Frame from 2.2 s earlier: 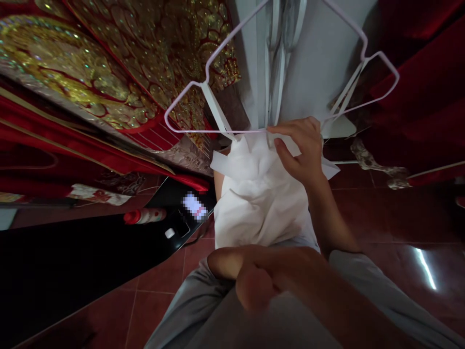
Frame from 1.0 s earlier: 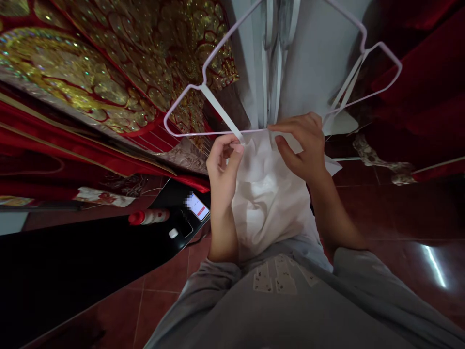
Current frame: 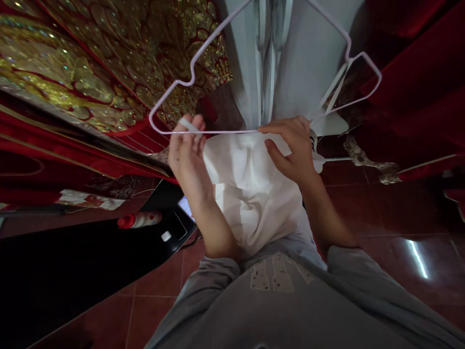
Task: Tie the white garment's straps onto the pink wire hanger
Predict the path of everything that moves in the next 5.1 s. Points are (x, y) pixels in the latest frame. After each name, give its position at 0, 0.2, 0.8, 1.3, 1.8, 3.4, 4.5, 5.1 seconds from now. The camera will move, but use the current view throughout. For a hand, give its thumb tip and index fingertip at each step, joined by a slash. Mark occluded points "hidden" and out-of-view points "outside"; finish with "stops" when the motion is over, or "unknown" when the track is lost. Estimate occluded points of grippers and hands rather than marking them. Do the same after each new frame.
pink wire hanger: (267, 73) (265, 71) (264, 62) (272, 63) (283, 67) (277, 68) (267, 70) (279, 74)
white garment with straps: (256, 190) (259, 190) (261, 186) (264, 186) (267, 187) (260, 192) (262, 188) (265, 190)
left hand: (182, 132)/(188, 121) (197, 121)/(202, 129) (195, 120)/(199, 121) (195, 117)/(199, 121) (207, 122)/(208, 122) (176, 111)/(154, 100) (187, 120)/(200, 123) (217, 139)/(225, 141)
right hand: (269, 142)/(258, 133) (269, 143)/(257, 134) (318, 109)/(320, 104) (392, 87)/(408, 62) (377, 102)/(384, 74) (284, 138)/(276, 125) (319, 94)/(330, 68) (275, 144)/(270, 127)

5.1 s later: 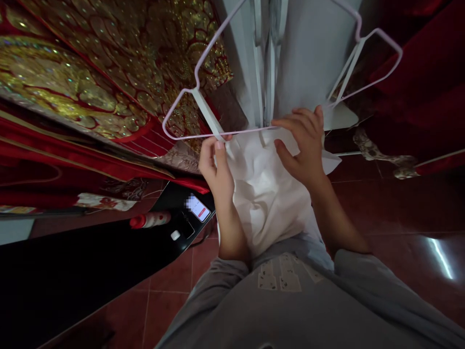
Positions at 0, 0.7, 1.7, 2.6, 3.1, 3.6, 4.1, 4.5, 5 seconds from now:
pink wire hanger: (278, 70) (276, 62) (264, 68) (274, 61) (279, 63) (281, 64) (278, 61) (279, 61) (271, 61)
left hand: (217, 141)/(226, 142) (143, 140)/(146, 121) (221, 128)/(229, 135) (225, 126)/(230, 132) (173, 146)/(173, 136) (205, 116)/(188, 96) (167, 115)/(183, 122) (187, 125)/(204, 140) (180, 124)/(197, 141)
right hand: (277, 142)/(272, 126) (280, 141)/(273, 125) (323, 118)/(324, 124) (350, 107)/(343, 96) (301, 121)/(301, 114) (299, 126)/(299, 110) (304, 124)/(295, 106) (338, 101)/(335, 89) (360, 75)/(385, 43)

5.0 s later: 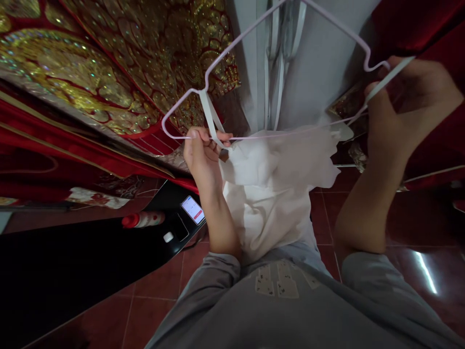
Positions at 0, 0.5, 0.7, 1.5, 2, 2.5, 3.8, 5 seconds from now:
pink wire hanger: (283, 76) (291, 78) (288, 81) (287, 81) (278, 82) (277, 84) (288, 80) (290, 79)
left hand: (191, 125)/(206, 143) (195, 127)/(207, 143) (202, 130)/(213, 137) (86, 123)/(159, 92) (211, 133)/(220, 137) (211, 133)/(219, 141) (213, 133)/(221, 140) (205, 108)/(185, 101)

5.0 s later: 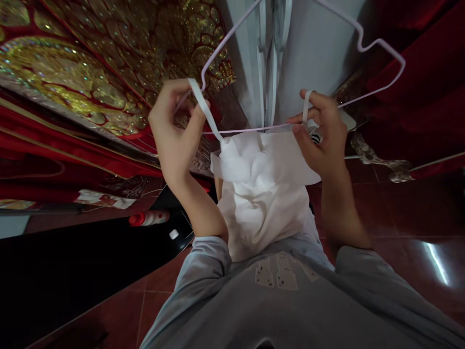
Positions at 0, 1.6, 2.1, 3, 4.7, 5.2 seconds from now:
pink wire hanger: (280, 70) (271, 72) (282, 72) (282, 74) (270, 76) (276, 76)
white garment with straps: (263, 190) (267, 184) (266, 186) (260, 187) (268, 183) (270, 180)
left hand: (198, 105)/(177, 99) (193, 121)/(199, 130) (210, 132)/(214, 126) (186, 140)/(177, 127) (206, 131)/(208, 133) (206, 131)/(208, 134)
right hand: (293, 129)/(300, 98) (333, 93)/(353, 43) (276, 137)/(267, 129) (280, 138)/(270, 130) (337, 104)/(355, 65) unknown

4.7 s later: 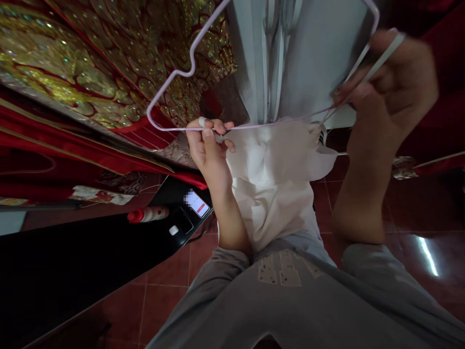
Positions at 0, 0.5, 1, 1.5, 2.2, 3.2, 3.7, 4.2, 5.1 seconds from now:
pink wire hanger: (280, 60) (286, 61) (291, 60) (291, 58) (295, 59) (288, 58) (279, 59) (284, 61) (285, 63)
white garment with straps: (273, 180) (274, 177) (277, 179) (269, 185) (269, 186) (272, 179) (271, 178) (269, 180) (262, 185)
left hand: (207, 123)/(209, 126) (207, 123)/(209, 127) (213, 122)/(214, 127) (193, 133)/(187, 121) (213, 97)/(193, 77) (199, 107)/(202, 117) (197, 108)/(200, 115) (204, 112)/(205, 116) (138, 107)/(175, 108)

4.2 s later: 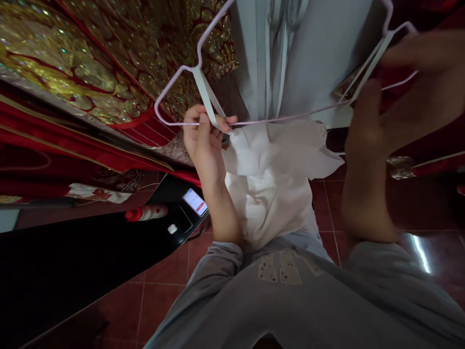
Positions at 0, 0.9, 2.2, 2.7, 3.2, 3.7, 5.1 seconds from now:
pink wire hanger: (289, 58) (289, 61) (287, 62) (281, 60) (286, 58) (305, 56) (299, 59)
left hand: (207, 109)/(207, 114) (139, 103)/(177, 104) (199, 112)/(215, 126) (190, 112)/(206, 122) (202, 110)/(211, 123) (207, 115)/(213, 117) (202, 117)/(208, 121)
right hand: (362, 86)/(372, 56) (290, 129)/(279, 123) (355, 113)/(364, 100) (338, 113)/(336, 109) unknown

